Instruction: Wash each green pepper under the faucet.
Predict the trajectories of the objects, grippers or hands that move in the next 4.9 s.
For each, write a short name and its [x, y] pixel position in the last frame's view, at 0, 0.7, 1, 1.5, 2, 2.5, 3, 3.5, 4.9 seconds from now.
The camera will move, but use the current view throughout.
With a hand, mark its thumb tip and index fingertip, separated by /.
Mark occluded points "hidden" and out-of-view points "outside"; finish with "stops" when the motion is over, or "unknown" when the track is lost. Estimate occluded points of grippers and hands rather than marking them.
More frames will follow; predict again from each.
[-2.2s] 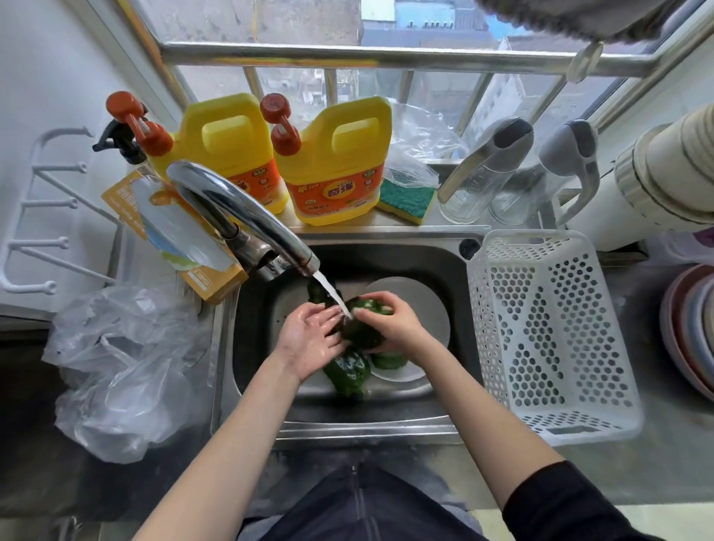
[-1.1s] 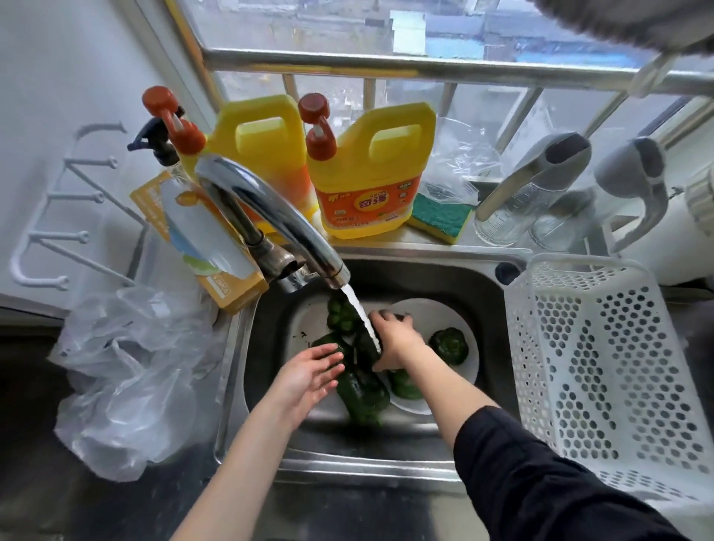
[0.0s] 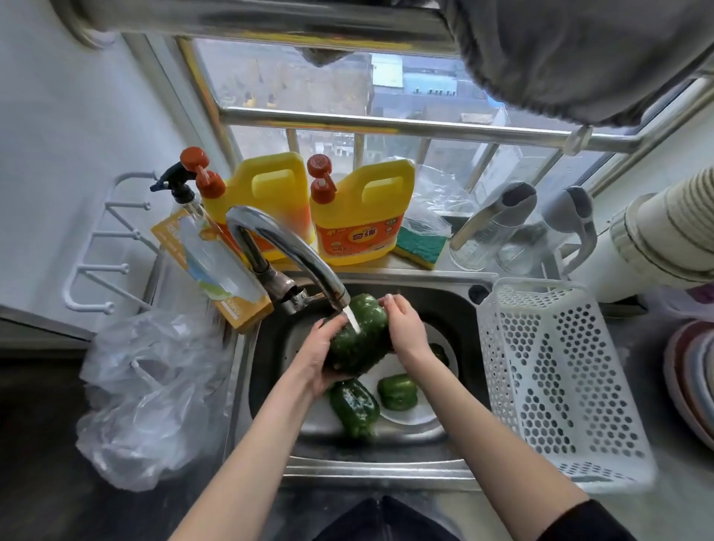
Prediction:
large blocky green pepper: [358, 335] [346, 357] [336, 356] [344, 344] [341, 349] [334, 351] [326, 347] [361, 338] [345, 342]
left hand: [354, 313]/[351, 316] [349, 328]/[352, 325] [329, 318]/[339, 320] [342, 326]/[352, 321] [334, 315]/[348, 310] [324, 317]/[350, 343] [313, 313]/[342, 328] [359, 325]/[358, 313] [352, 310]/[367, 337]
right hand: [387, 292]/[376, 305] [356, 311]/[346, 312] [329, 320]/[341, 331] [377, 297]/[373, 333] [340, 318]/[348, 316] [343, 315]/[341, 313] [334, 329]/[344, 329] [379, 301]/[376, 320] [348, 307]/[357, 306]

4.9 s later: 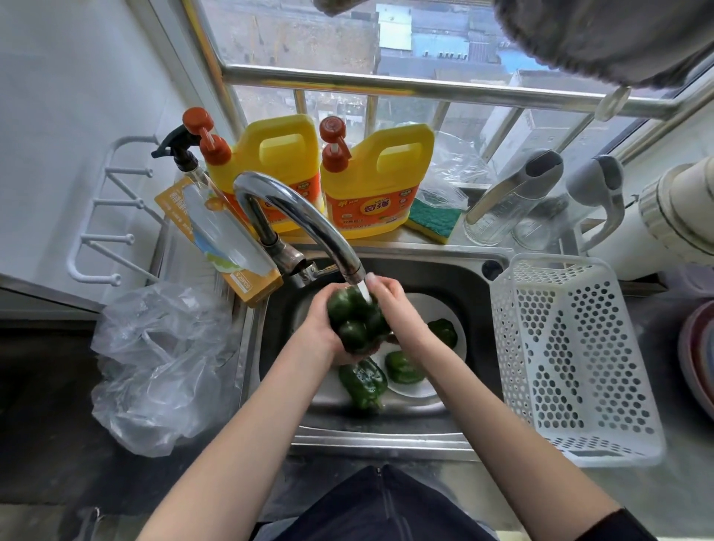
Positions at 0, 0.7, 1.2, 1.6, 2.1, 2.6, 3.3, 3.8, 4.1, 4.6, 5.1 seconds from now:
large blocky green pepper: [358, 318] [378, 313] [381, 326] [393, 329] [378, 328] [385, 310] [371, 331] [355, 333] [367, 331] [375, 325] [364, 319]
left hand: [364, 285]/[379, 312] [368, 277]/[385, 308] [387, 313]/[397, 348] [379, 293]/[392, 314] [377, 292]/[387, 322] [366, 288]/[392, 293] [365, 283]/[386, 293] [367, 284]/[386, 313] [375, 282]/[392, 327] [372, 267]/[378, 311] [335, 280]/[383, 304]
right hand: [360, 282]/[369, 281] [383, 304]/[390, 291] [381, 307]/[380, 274] [411, 291]/[389, 307] [409, 298]/[374, 315] [413, 270]/[394, 273] [356, 328]/[362, 282] [351, 352]/[348, 297] [369, 343]/[358, 296] [368, 304]/[374, 281] [367, 322]/[369, 271]

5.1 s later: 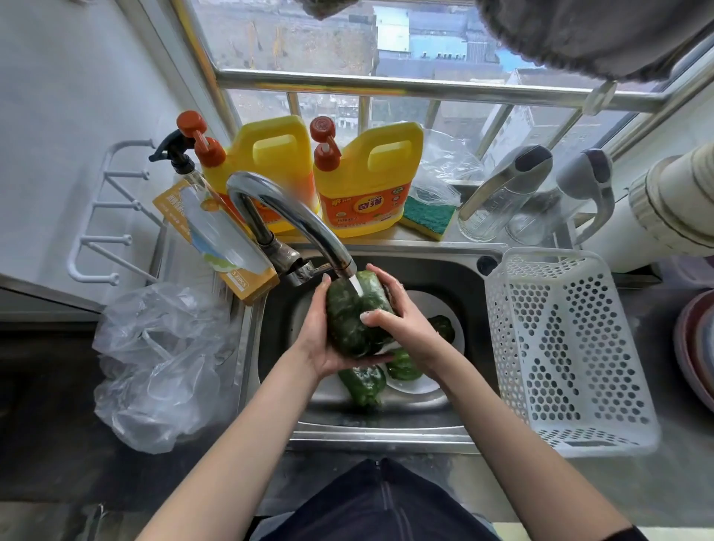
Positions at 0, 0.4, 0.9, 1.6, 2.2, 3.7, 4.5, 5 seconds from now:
large blocky green pepper: [358, 315] [355, 316] [370, 321] [364, 327] [355, 313] [372, 320] [403, 301] [412, 307]
left hand: [330, 277]/[378, 300] [344, 272]/[373, 305] [370, 311]/[378, 274] [349, 282]/[361, 294] [368, 311]/[359, 294] [351, 301]/[364, 313] [359, 298]/[355, 308] [379, 321]/[376, 329]
right hand: [360, 317]/[362, 267] [344, 338]/[359, 265] [372, 280]/[362, 284] [361, 290]/[366, 278] [376, 269]/[363, 274] [359, 348]/[362, 313] [402, 322]/[383, 294] [399, 385]/[393, 347]

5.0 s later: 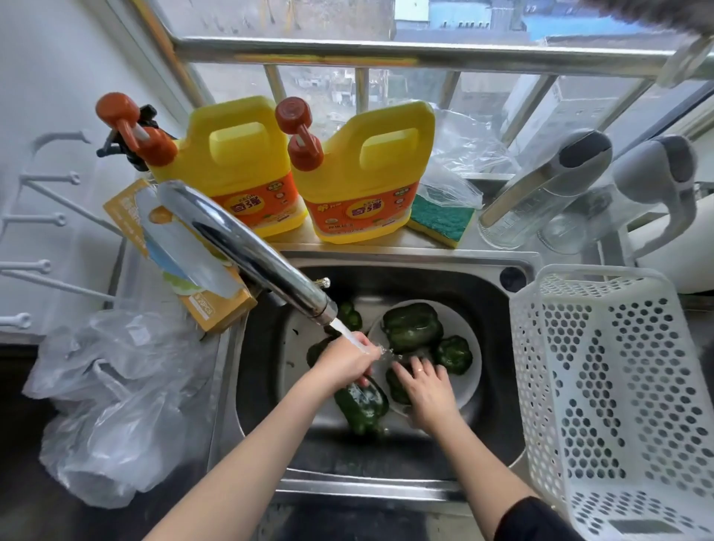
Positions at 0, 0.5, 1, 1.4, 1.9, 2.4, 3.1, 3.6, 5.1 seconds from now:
small bright green pepper: [402, 383] [372, 351] [347, 339] [347, 354] [335, 353] [333, 351] [369, 364] [351, 340] [349, 337]
left hand: [379, 345]/[375, 356] [358, 320]/[367, 322] [337, 297]/[364, 310] [348, 326]/[365, 341] [333, 322]/[361, 333] [333, 310]/[359, 324] [391, 355]/[401, 326] [335, 305]/[358, 299] [338, 297]/[364, 302]
right hand: [404, 411]/[398, 365] [388, 319]/[350, 337] [338, 339]/[348, 300] [364, 322]/[355, 330] [326, 349]/[326, 311] [357, 313]/[336, 307] [398, 328]/[366, 340] [346, 326]/[351, 332] [383, 281]/[372, 312]

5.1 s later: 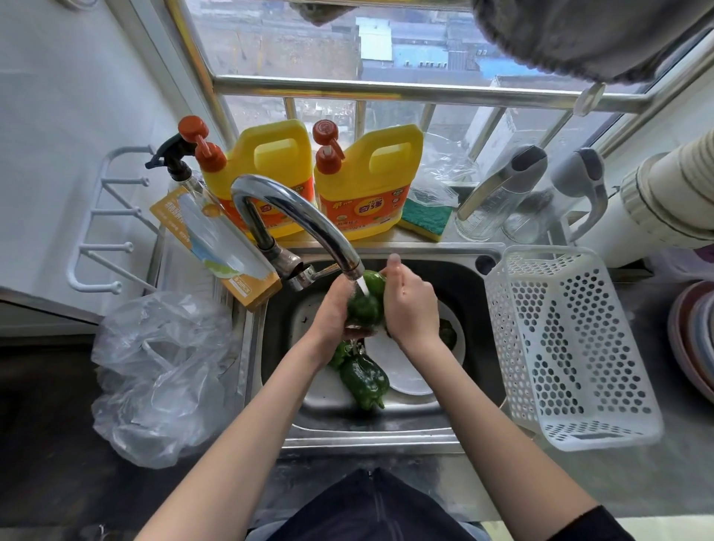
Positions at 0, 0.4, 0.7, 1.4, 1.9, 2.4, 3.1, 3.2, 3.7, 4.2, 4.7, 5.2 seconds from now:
small bright green pepper: [367, 299] [374, 309] [363, 320] [372, 305] [373, 312] [376, 303] [408, 319] [422, 339] [408, 365] stops
long tapered green pepper: [364, 380] [364, 380] [364, 380] [364, 380] [364, 380] [364, 380] [364, 380] [364, 380] [363, 371] [372, 347] [364, 310] [378, 311]
left hand: [359, 267]/[376, 275] [351, 281]/[370, 278] [357, 280]/[383, 296] [378, 277]/[367, 267] [380, 280]/[377, 292] [358, 285]/[381, 296] [377, 318]/[393, 332] [377, 335]/[377, 345] [355, 372]/[360, 376] [345, 359]/[341, 366] [349, 283]/[371, 298] [386, 279]/[386, 288]
right hand: [393, 253]/[383, 281] [377, 276]/[366, 284] [375, 275]/[375, 278] [377, 272]/[355, 282] [387, 287]/[364, 290] [357, 292]/[377, 281] [402, 319]/[416, 310] [407, 339]/[426, 325] [353, 390]/[366, 344] [364, 369]/[377, 326] [365, 286]/[372, 282] [406, 279]/[394, 298]

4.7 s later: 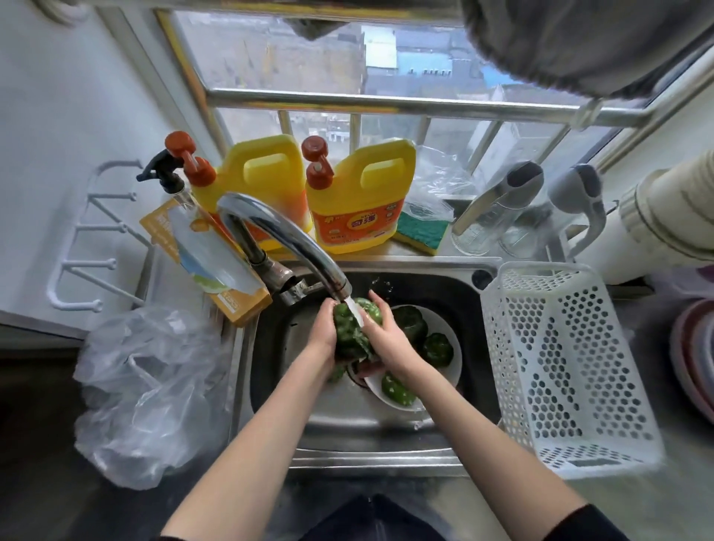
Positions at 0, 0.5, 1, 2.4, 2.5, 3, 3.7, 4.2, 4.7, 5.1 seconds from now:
left hand: [341, 298]/[364, 313] [378, 296]/[378, 304] [357, 296]/[382, 312] [353, 294]/[362, 298] [353, 292]/[359, 302] [358, 291]/[362, 305] [364, 304]/[384, 338] [384, 314]/[380, 297] [351, 302]/[362, 316] [371, 315]/[349, 303]
right hand: [356, 303]/[365, 297] [399, 296]/[387, 314] [372, 303]/[374, 289] [365, 317]/[377, 302] [362, 319]/[373, 304] [366, 313]/[370, 312] [351, 346]/[364, 296] [395, 295]/[365, 314] [353, 330]/[364, 303] [376, 310]/[377, 303]

